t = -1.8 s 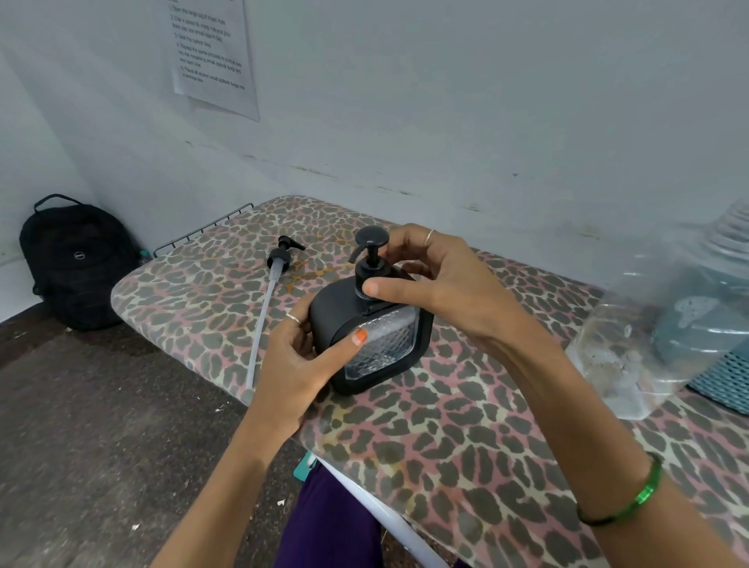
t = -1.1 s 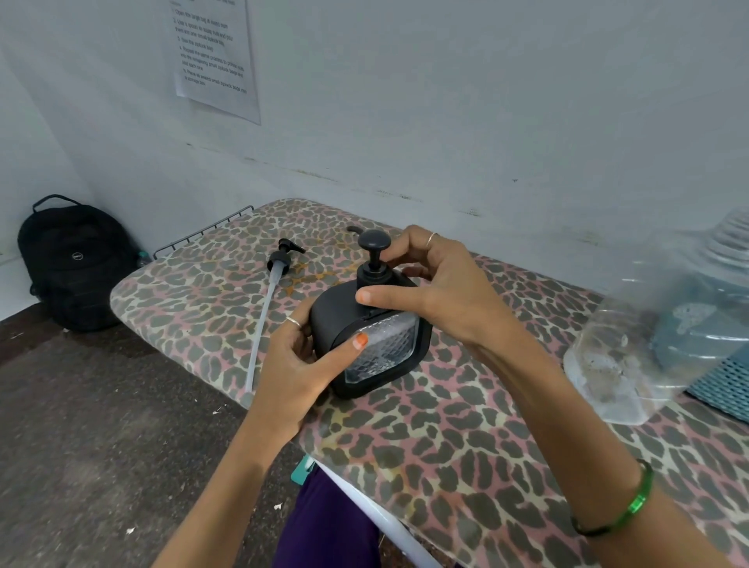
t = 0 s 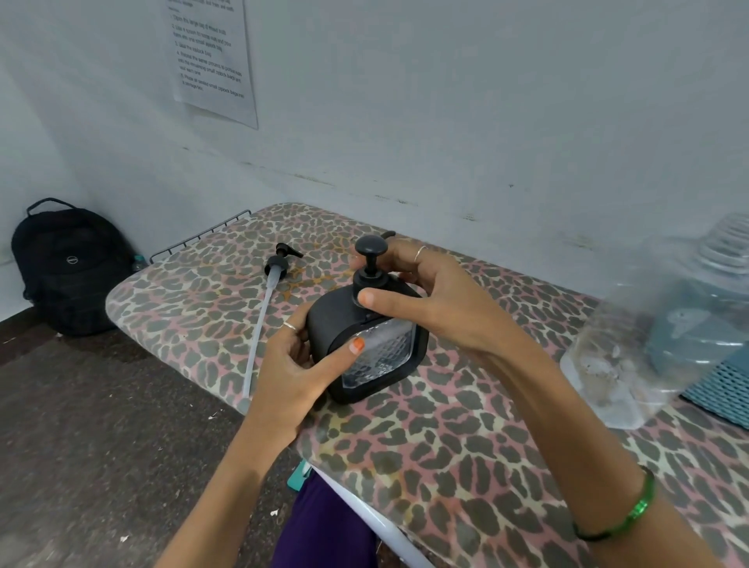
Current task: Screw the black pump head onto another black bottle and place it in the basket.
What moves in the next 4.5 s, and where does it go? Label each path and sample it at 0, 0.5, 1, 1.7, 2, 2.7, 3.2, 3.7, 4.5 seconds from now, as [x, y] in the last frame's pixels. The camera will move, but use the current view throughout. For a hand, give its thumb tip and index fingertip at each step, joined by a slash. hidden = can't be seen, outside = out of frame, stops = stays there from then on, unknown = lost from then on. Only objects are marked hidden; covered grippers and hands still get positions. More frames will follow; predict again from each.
black square bottle with clear window: [369, 342] [368, 342] [370, 341] [369, 348] [367, 342] [372, 338] [457, 294] outside outside
round-topped black pump head: [371, 263] [371, 263] [370, 265] [369, 273] [367, 266] [377, 269] [484, 216] outside outside
left hand: [362, 342]/[353, 296] [361, 342]/[352, 294] [362, 343]/[351, 295] [361, 349]/[353, 301] [364, 345]/[349, 296] [377, 341]/[355, 317] [423, 364]/[397, 339] [466, 357]/[416, 349] [472, 356]/[430, 323]
right hand: [358, 295]/[352, 259] [348, 303]/[369, 274] [365, 293]/[356, 272] [371, 294]/[348, 272] [361, 286]/[344, 264] [365, 335]/[367, 262] [441, 284]/[476, 243] outside outside

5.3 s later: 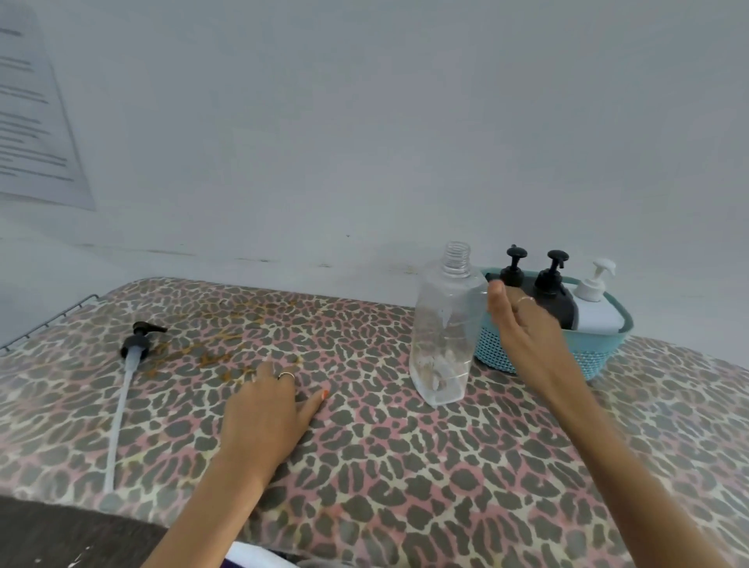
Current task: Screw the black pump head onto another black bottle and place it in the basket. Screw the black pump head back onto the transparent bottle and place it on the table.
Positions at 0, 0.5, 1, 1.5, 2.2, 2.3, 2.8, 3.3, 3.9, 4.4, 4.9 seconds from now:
transparent plastic bottle: [447, 328] [409, 319] [288, 342] [290, 341] [296, 347] [288, 346] stops
black pump head with long tube: [136, 345] [136, 345] [136, 345] [142, 334] outside outside outside [220, 107] [265, 209] [270, 248] [271, 253]
left hand: [329, 383]/[290, 379] [312, 387]/[285, 377] [168, 338]/[157, 338] [155, 335]/[149, 343] outside outside outside [189, 88]/[224, 83] [261, 199]/[273, 182] [276, 246]/[280, 223] [290, 259]/[284, 228]
right hand: [489, 278]/[480, 318] [389, 342]/[414, 306] [268, 374]/[294, 333] [264, 379]/[292, 332] [273, 381]/[305, 322] [264, 383]/[296, 325] [261, 382]/[294, 321] [263, 381]/[295, 324] [262, 382]/[293, 324] stops

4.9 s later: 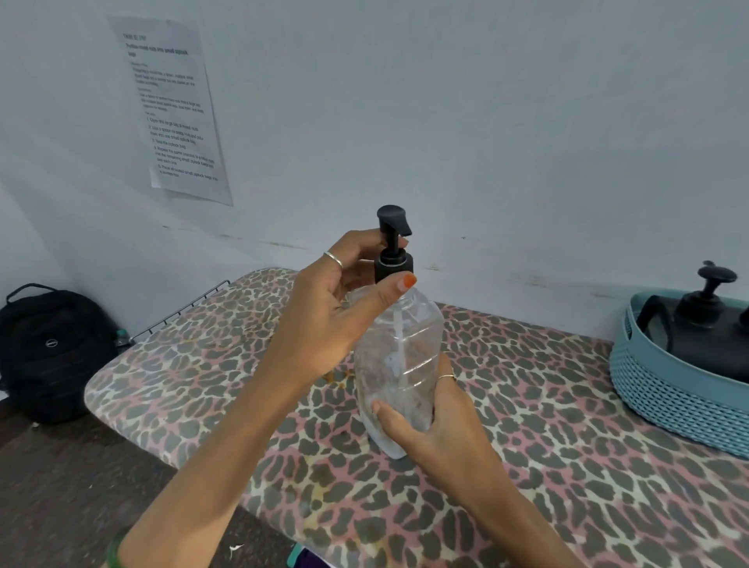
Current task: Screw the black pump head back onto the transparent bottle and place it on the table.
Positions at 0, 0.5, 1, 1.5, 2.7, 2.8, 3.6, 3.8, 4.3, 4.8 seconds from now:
left hand: [413, 273]/[409, 237] [403, 274]/[394, 225] [420, 276]/[412, 249] [387, 280]/[394, 246] [419, 282]/[409, 259] [421, 284]/[414, 263] [420, 294]/[408, 254] [408, 290]/[391, 260] [413, 285]/[396, 250] [391, 280]/[404, 253]

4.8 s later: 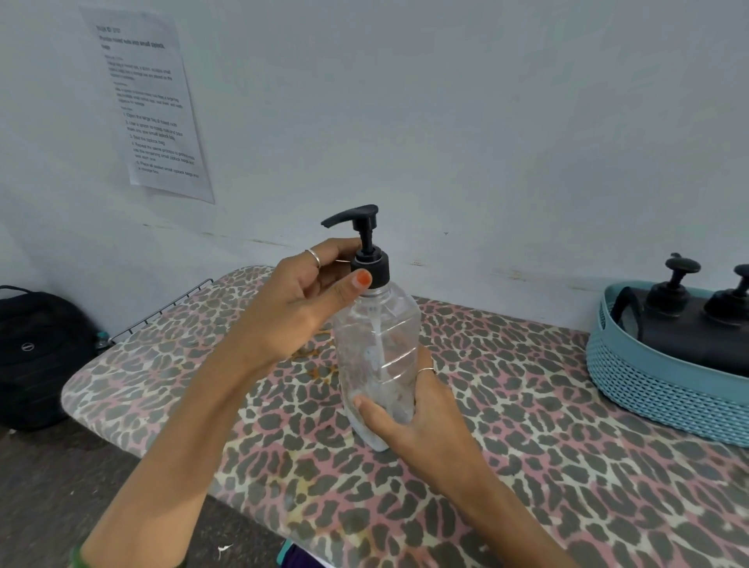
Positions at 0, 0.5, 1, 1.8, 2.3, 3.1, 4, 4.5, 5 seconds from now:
transparent plastic bottle: [377, 357] [377, 357] [378, 357] [378, 357] [374, 357] [376, 358] [380, 358] [406, 353] outside
black pump head with long tube: [370, 266] [370, 266] [371, 268] [371, 266] [365, 267] [369, 269] [374, 268] [413, 251] outside
left hand: [370, 275]/[383, 248] [392, 283]/[378, 257] [381, 273]/[392, 254] [381, 279]/[389, 257] [374, 275]/[380, 256] [375, 287]/[383, 261] [391, 280]/[399, 262] [399, 262]/[397, 226] [504, 419]/[469, 337]
right hand: [349, 398]/[387, 335] [351, 396]/[384, 336] [351, 398]/[384, 339] [351, 398]/[383, 337] [348, 397]/[382, 336] [351, 397]/[385, 337] [354, 396]/[386, 334] [381, 382]/[405, 345] outside

